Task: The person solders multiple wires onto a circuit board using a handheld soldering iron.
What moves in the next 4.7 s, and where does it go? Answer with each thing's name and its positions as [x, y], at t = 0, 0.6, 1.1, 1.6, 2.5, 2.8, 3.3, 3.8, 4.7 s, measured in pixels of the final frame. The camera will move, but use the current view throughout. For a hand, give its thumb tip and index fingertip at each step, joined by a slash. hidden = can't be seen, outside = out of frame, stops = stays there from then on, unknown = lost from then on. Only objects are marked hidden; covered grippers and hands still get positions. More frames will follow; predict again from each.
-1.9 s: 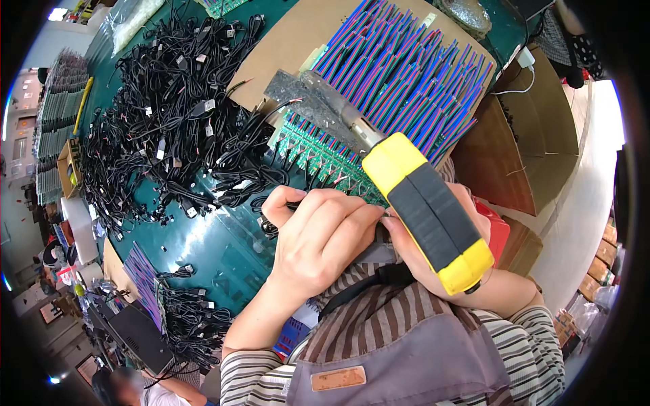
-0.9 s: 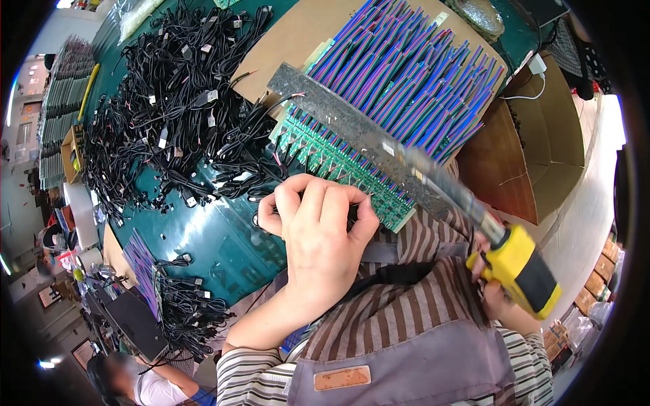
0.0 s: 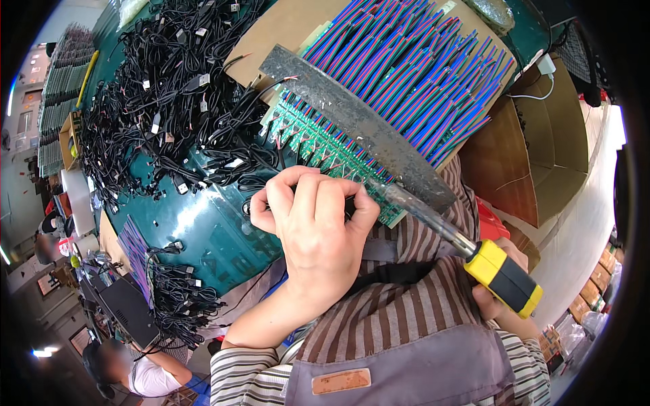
yellow soldering gun: [481, 259] [496, 258] [489, 259] [487, 264] [502, 258] [503, 254] [498, 264] [488, 261] [495, 261]
black USB cable: [348, 208] [346, 217] [344, 225] [343, 227] [339, 219] [337, 216] [341, 218] [353, 215] hidden
left hand: [353, 195]/[350, 190] [350, 200]/[358, 191] [356, 199]/[357, 189] [356, 200]/[359, 191] [354, 214]/[361, 207] [312, 172]/[299, 158] [353, 200]/[351, 204] [360, 201]/[362, 200] [355, 205]/[363, 200]
right hand: [463, 278]/[476, 266] [475, 293]/[481, 261] [476, 294]/[483, 265] [472, 294]/[478, 267] [478, 292]/[477, 267] [477, 292]/[472, 272] [479, 299]/[482, 272] [473, 292]/[481, 265] [473, 298]/[481, 263]

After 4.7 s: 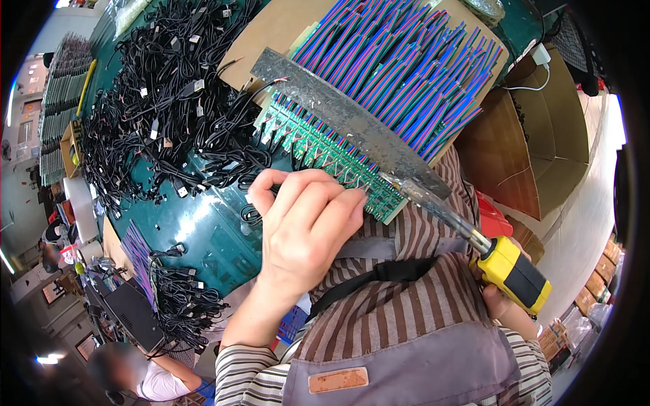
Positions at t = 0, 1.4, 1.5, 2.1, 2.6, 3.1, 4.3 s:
yellow soldering gun: [496, 255] [490, 265] [495, 264] [494, 258] [495, 258] [588, 163] [564, 162]
black USB cable: hidden [213, 87] [213, 87] [213, 87] [213, 87] [213, 87] [176, 85]
right hand: [475, 293]/[482, 257] [474, 300]/[480, 266] [476, 294]/[483, 262] [477, 286]/[485, 263] [476, 288]/[484, 262] [559, 177]/[555, 144] [554, 210]/[537, 169]

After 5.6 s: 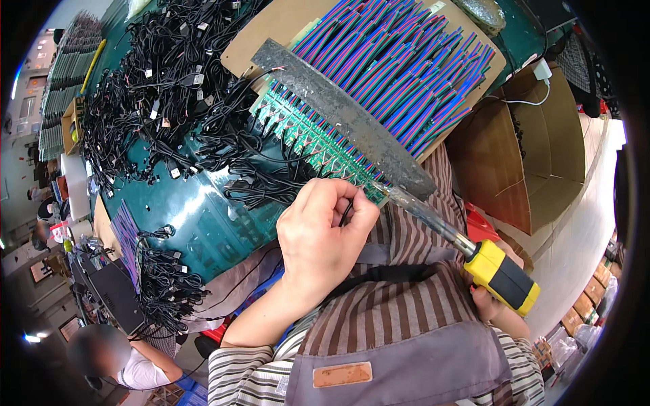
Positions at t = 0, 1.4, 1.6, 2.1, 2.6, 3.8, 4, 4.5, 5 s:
yellow soldering gun: [481, 258] [491, 263] [492, 263] [482, 263] [479, 265] [510, 243] [511, 243] [500, 263] [503, 260]
black USB cable: [345, 213] [349, 215] hidden hidden hidden [331, 220] stops
black USB cable: [239, 93] [239, 93] [239, 93] [239, 93] [239, 93] [239, 89] [230, 93] [236, 164] [203, 201]
left hand: [356, 195]/[350, 196] [358, 202]/[356, 195] [355, 203]/[359, 192] [350, 214]/[360, 200] [348, 216]/[358, 199] [265, 78]/[263, 65] [258, 82]/[254, 76] [251, 142]/[250, 137] [215, 169]/[206, 160]
right hand: [466, 291]/[468, 267] [471, 296]/[474, 272] [473, 300]/[474, 273] [468, 298]/[472, 271] [465, 295]/[469, 274] [491, 282]/[480, 239] [495, 286]/[483, 243] [478, 293]/[470, 281] [484, 290]/[473, 279]

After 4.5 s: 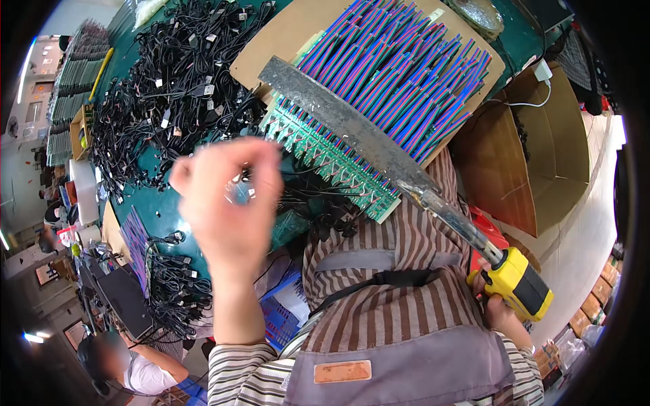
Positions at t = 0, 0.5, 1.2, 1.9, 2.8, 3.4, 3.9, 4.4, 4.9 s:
yellow soldering gun: [506, 266] [509, 263] [488, 271] [500, 274] [501, 271] [486, 273] [480, 275] [534, 223] [377, 122]
black USB cable: [247, 178] [215, 214] [401, 243] [401, 241] [401, 242] [396, 242] [396, 241] [398, 242] [390, 238]
left hand: [261, 156]/[260, 151] [227, 183]/[219, 175] [372, 214]/[366, 214] [371, 214]/[362, 214] [373, 218]/[373, 209] [369, 217]/[365, 213] [368, 219]/[363, 213] [370, 217]/[365, 214] [320, 205]/[321, 185]
right hand: [485, 297]/[477, 285] [491, 294]/[480, 283] [473, 294]/[480, 278] [476, 297]/[484, 276] [478, 306]/[482, 276] [471, 294]/[480, 275] [470, 310]/[476, 277] [498, 285]/[500, 218] [387, 180]/[400, 122]

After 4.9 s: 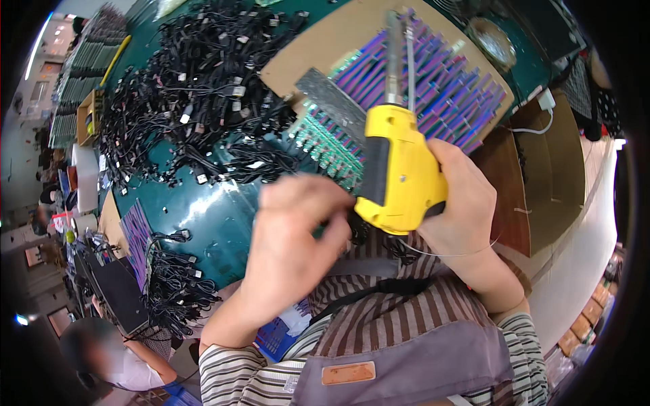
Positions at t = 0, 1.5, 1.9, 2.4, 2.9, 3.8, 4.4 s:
yellow soldering gun: [398, 142] [438, 130] [431, 131] [428, 136] [496, 145] [479, 188] [518, 204]
flat gray metal bar: [345, 112] [345, 112] [345, 112] [345, 112] [345, 112] [377, 133] [384, 133]
tiny black electronic component: hidden hidden [257, 169] [241, 188] [288, 200] [391, 223] [389, 224]
left hand: [338, 214]/[341, 195] [141, 269]/[127, 272] [254, 174]/[246, 175] [241, 195]/[237, 189] [363, 244]/[363, 232] [384, 225]/[380, 225] [380, 221]/[380, 222]
right hand: [400, 195]/[420, 145] [404, 177]/[444, 133] [402, 184]/[441, 136] [399, 183]/[435, 138] [422, 220]/[461, 165] [413, 231]/[465, 188] [461, 234]/[487, 202]

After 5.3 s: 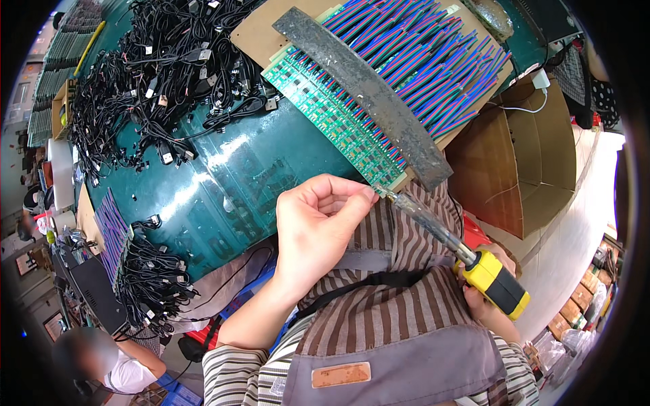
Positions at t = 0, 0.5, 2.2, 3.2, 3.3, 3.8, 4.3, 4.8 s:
yellow soldering gun: [479, 267] [481, 269] [485, 267] [552, 94] [551, 99] [572, 185] [545, 188] [532, 172]
left hand: [366, 190]/[366, 190] [367, 191]/[369, 192] [367, 191]/[365, 191] [356, 195]/[356, 198] [357, 195]/[357, 198] [368, 193]/[366, 195] [312, 157]/[302, 146] [290, 124]/[288, 124]
right hand: [455, 282]/[467, 270] [457, 288]/[467, 272] [464, 289]/[471, 269] [534, 112]/[534, 101] [535, 120]/[536, 107] [557, 224]/[542, 180] [526, 243]/[508, 189] [510, 239]/[487, 180]

